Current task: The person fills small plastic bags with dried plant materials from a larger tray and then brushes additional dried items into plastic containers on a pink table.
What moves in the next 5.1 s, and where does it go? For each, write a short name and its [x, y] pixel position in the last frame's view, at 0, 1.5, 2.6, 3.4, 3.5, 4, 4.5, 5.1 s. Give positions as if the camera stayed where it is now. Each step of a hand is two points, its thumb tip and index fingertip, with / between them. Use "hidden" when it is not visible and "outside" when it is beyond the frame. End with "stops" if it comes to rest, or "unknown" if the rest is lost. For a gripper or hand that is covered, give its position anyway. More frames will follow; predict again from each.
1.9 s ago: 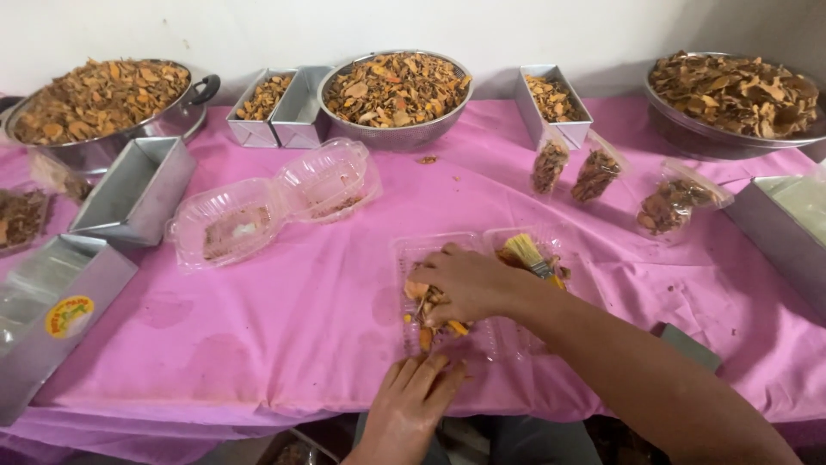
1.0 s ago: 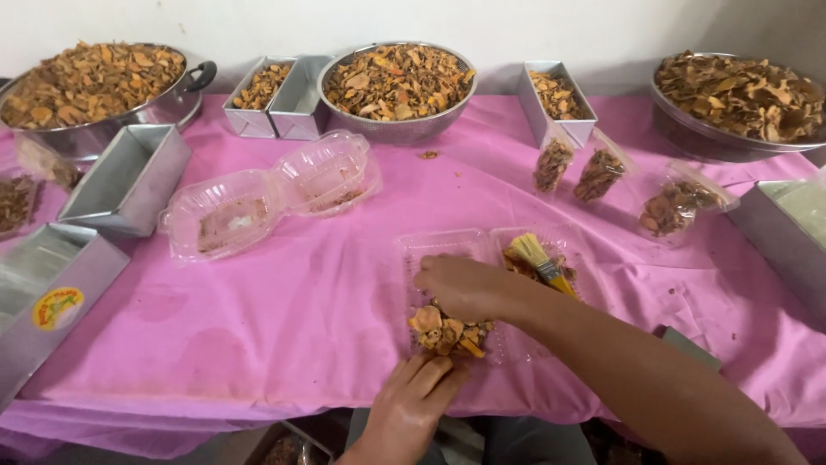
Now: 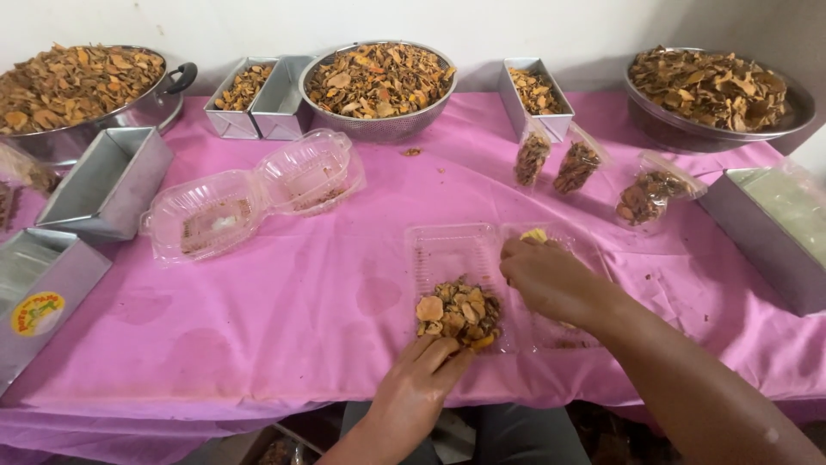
yellow-handled paintbrush: [536, 238] [568, 278] [576, 238] [566, 271] [533, 281] [567, 259] [579, 206] [533, 139]
oval dried orange slice: hidden hidden [426, 251] [442, 255] [460, 261] [447, 245] [435, 220] [427, 240]
left hand: [454, 363]/[468, 351] [465, 316]/[469, 304] [407, 240]/[417, 240] [430, 253]/[437, 250] [439, 253]/[448, 247] [429, 241]/[430, 236] [424, 214]/[427, 214] [426, 236]/[428, 231]
right hand: [526, 273]/[525, 297] [569, 314]/[560, 284] [613, 274]/[584, 243] [578, 298]/[573, 270] [551, 306]/[542, 276] [572, 293]/[558, 270] [602, 237]/[596, 223] [558, 171]/[557, 152]

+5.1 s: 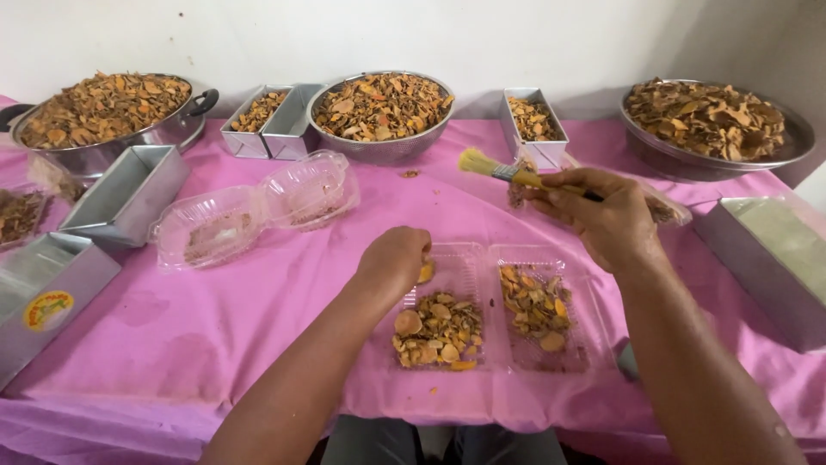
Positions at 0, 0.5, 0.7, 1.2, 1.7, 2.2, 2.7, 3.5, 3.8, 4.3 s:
yellow-handled paintbrush: [527, 178] [537, 218] [527, 227] [526, 256] [482, 279] [495, 259] [540, 222] [546, 226] [554, 221] [561, 219]
oval dried orange slice: [425, 271] [429, 293] [429, 293] [429, 293] [429, 293] [429, 293] [429, 293] hidden hidden hidden
small dried brown slice: hidden hidden [445, 316] [429, 285] [421, 268] [429, 264] [439, 260] [443, 297] [440, 295] [435, 289]
left hand: [426, 266]/[429, 261] [425, 339]/[436, 342] [439, 316]/[442, 324] [424, 284]/[430, 289] [418, 270]/[422, 266] [418, 267]/[433, 260] [434, 266]/[439, 263] [423, 309]/[430, 314] [447, 313]/[460, 313] [471, 352]/[483, 349]
right hand: [555, 209]/[553, 190] [562, 244]/[554, 230] [562, 257]/[544, 229] [546, 264]/[541, 252] [492, 291]/[481, 281] [491, 271]/[479, 258] [546, 220]/[542, 219] [542, 223]/[536, 221] [551, 219]/[546, 217] [553, 218]/[546, 215]

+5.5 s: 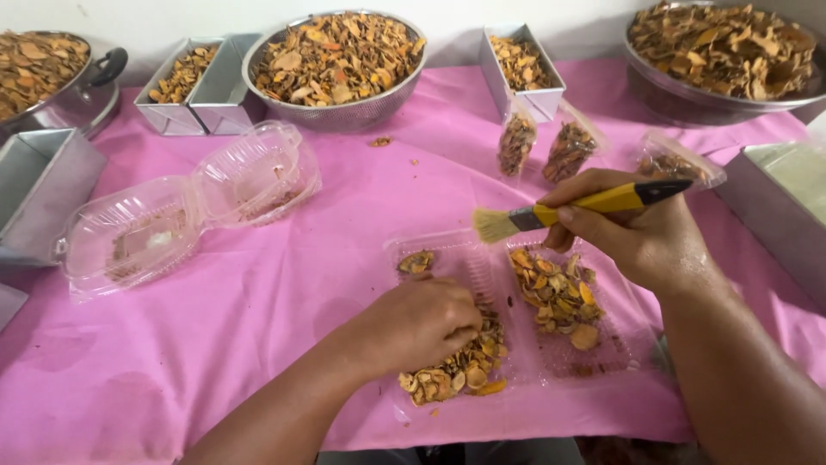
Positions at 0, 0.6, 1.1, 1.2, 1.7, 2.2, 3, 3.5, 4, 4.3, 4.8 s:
yellow-handled paintbrush: [570, 209] [556, 207] [565, 195] [566, 193] [566, 197] [570, 192] [573, 191] [562, 198] [556, 204] [548, 216] [526, 252]
round dried orange slice: hidden [451, 239] [420, 265] [419, 265] [416, 265] hidden hidden hidden hidden hidden hidden
small dried orange slice: hidden hidden hidden hidden hidden [448, 288] [423, 251] [418, 260] [412, 269] hidden hidden
large round dried slice: [409, 356] [409, 356] [409, 356] [409, 356] [409, 356] [409, 356] [409, 356] [409, 356] [417, 355] [450, 291] [421, 263]
left hand: [474, 335]/[467, 344] [439, 244]/[447, 243] [414, 271]/[410, 271] [418, 277]/[417, 279] [450, 331]/[439, 345] [441, 282]/[472, 273] [420, 248]/[429, 242] [417, 315]/[442, 312] [402, 335]/[404, 354] [445, 287]/[440, 291] [432, 263]/[432, 254]
right hand: [559, 218]/[543, 204] [567, 205]/[561, 209] [576, 188]/[574, 186] [575, 187]/[574, 185] [567, 192]/[569, 191] [568, 194]/[559, 199] [576, 189]/[570, 188] [562, 195]/[555, 194] [561, 201]/[549, 197] [559, 220]/[542, 212] [537, 259]/[521, 248]

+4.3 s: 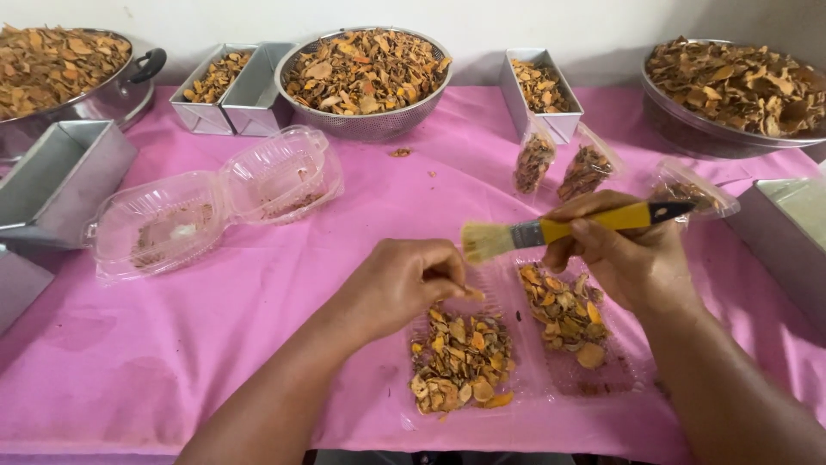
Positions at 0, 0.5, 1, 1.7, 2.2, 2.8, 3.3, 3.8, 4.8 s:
yellow-handled paintbrush: [568, 229] [545, 261] [522, 271] [533, 250] [545, 247] [552, 276] [554, 248] [562, 227] [574, 268]
large round dried slice: [470, 293] [441, 266] [427, 259] [436, 261] [436, 261] hidden hidden hidden hidden
thin dried orange slice: hidden hidden hidden hidden hidden [439, 291] [446, 264] [434, 265] hidden
left hand: [463, 291]/[458, 294] [451, 268]/[452, 259] [426, 262]/[435, 256] [431, 308]/[455, 302] [418, 326]/[451, 346] [440, 298]/[459, 289] [446, 271]/[452, 256] [432, 267]/[430, 265] [461, 311]/[466, 315]
right hand: [579, 233]/[563, 224] [555, 268]/[540, 257] [525, 282]/[507, 269] [536, 260]/[519, 244] [552, 258]/[531, 237] [565, 292]/[542, 280] [560, 242]/[545, 245] [562, 228]/[548, 220] [589, 278]/[568, 271]

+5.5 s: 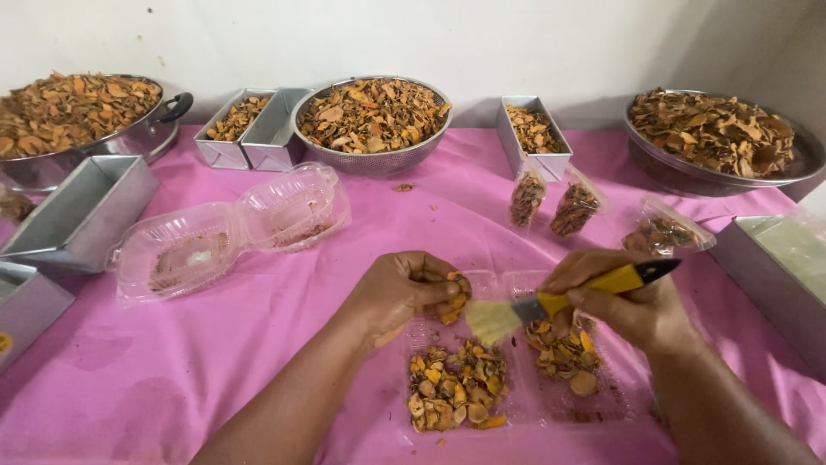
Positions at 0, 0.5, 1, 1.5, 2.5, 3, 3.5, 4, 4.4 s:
yellow-handled paintbrush: [563, 298] [572, 240] [560, 256] [571, 251] [533, 278] [537, 256] [548, 257] [531, 285] [549, 254]
clear rectangular clamshell container: [511, 347] [511, 347] [511, 347] [511, 347] [512, 352] [512, 311] stops
curled dried orange slice: [457, 280] [460, 280] [437, 290] hidden hidden hidden hidden hidden hidden
left hand: [458, 293]/[458, 283] [459, 292]/[460, 282] [438, 297]/[442, 295] [471, 335]/[477, 329] [472, 395]/[491, 382] [467, 362]/[471, 347] [457, 316]/[470, 304] [443, 276]/[439, 252] [429, 261]/[436, 243]
right hand: [577, 299]/[558, 293] [579, 246]/[575, 249] [565, 250]/[556, 251] [572, 245]/[565, 246] [529, 283]/[519, 277] [531, 265]/[523, 253] [532, 267]/[524, 255] [526, 291]/[515, 281] [543, 255]/[534, 246]

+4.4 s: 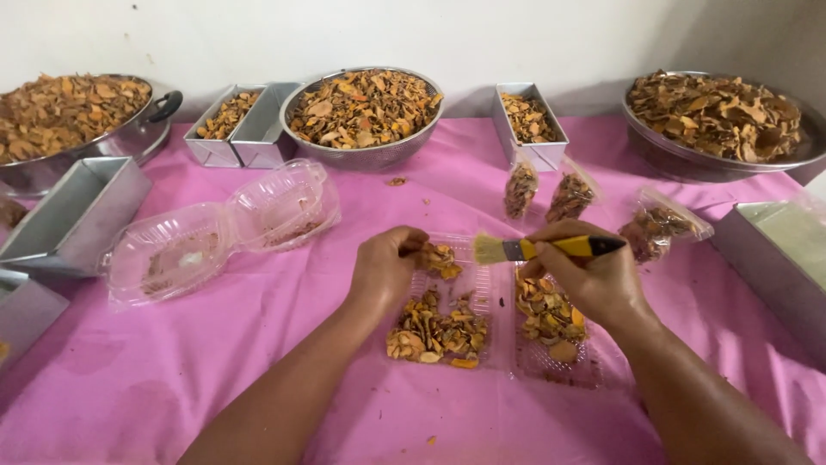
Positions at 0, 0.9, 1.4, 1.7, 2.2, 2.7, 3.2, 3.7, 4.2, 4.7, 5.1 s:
yellow-handled paintbrush: [545, 248] [548, 248] [545, 251] [547, 251] [544, 255] [544, 256] [515, 306] [537, 290] [548, 254] [563, 240] [567, 236]
broad dried tan slice: hidden hidden hidden hidden hidden hidden [422, 299] [437, 291] [440, 284] [443, 254] hidden
left hand: [425, 256]/[431, 237] [429, 331]/[429, 340] [433, 334]/[431, 353] [424, 347]/[428, 340] [432, 331]/[444, 321] [425, 326]/[426, 340] [427, 309]/[429, 290] [435, 300]/[433, 285] [432, 288]/[431, 281] [434, 257]/[440, 244] [457, 287]/[453, 284]
right hand: [538, 249]/[530, 240] [541, 247]/[530, 239] [540, 250]/[530, 244] [539, 253]/[531, 246] [534, 259]/[527, 249] [528, 260]/[522, 251] [513, 308]/[504, 302] [537, 284]/[527, 277] [553, 249]/[546, 246] [566, 235]/[558, 229] [567, 229]/[558, 220]

